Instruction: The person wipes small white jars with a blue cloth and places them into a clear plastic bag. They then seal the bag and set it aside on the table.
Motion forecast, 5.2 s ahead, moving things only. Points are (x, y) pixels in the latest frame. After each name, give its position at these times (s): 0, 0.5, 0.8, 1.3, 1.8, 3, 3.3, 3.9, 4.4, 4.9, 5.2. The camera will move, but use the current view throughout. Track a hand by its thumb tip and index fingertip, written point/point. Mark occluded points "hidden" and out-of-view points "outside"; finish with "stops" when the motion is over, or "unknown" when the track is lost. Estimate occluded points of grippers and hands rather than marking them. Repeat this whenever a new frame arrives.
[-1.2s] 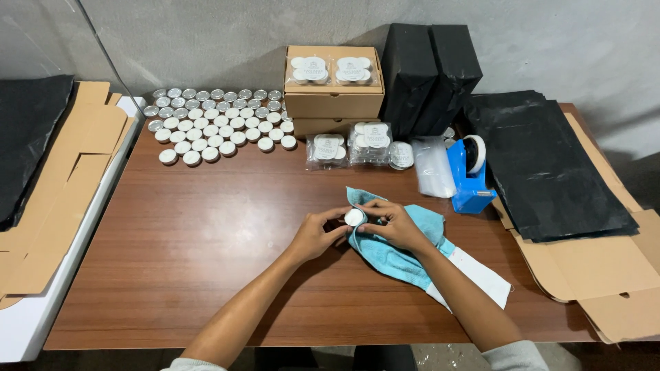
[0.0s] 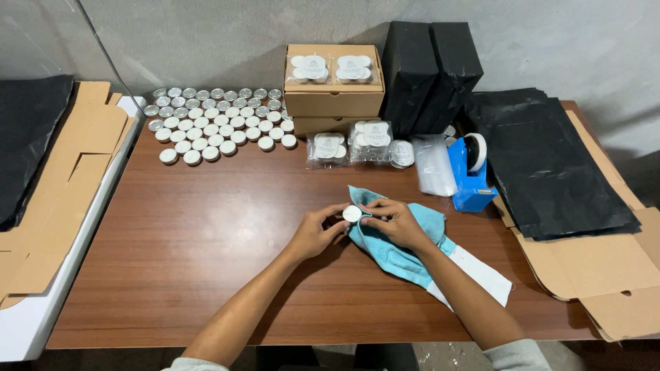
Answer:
small white round jar: (352, 214) (352, 213) (354, 216) (353, 215) (341, 206) (354, 191) (354, 191) (354, 191) (365, 175) stops
small white round jar: (266, 143) (266, 143) (266, 143) (266, 143) (266, 143) (266, 143) (265, 142) (270, 164) (346, 206) (350, 211) (351, 213)
left hand: (348, 223)/(351, 205) (347, 223)/(347, 201) (350, 222)/(353, 208) (353, 224)/(351, 205) (338, 215)/(335, 197) (278, 169)/(268, 153) (269, 152)/(248, 138) (273, 173)/(261, 164) (345, 219)/(331, 193) (351, 222)/(346, 202) (351, 226)/(345, 209)
right hand: (359, 221)/(355, 207) (362, 219)/(358, 205) (359, 226)/(356, 204) (360, 213)/(356, 203) (381, 195)/(381, 197) (385, 192)/(382, 187) (381, 198)/(376, 190) (354, 226)/(348, 221) (371, 197)/(368, 191) (356, 222)/(354, 198) (361, 223)/(353, 201)

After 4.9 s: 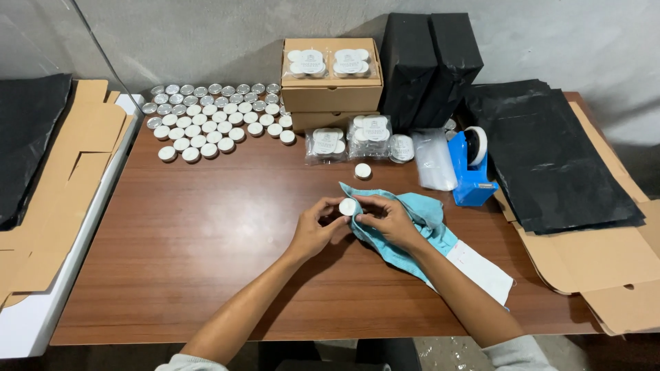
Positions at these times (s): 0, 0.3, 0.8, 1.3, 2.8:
left hand: (350, 218)/(345, 199) (351, 222)/(344, 205) (350, 223)/(347, 202) (352, 225)/(348, 204) (350, 227)/(352, 213)

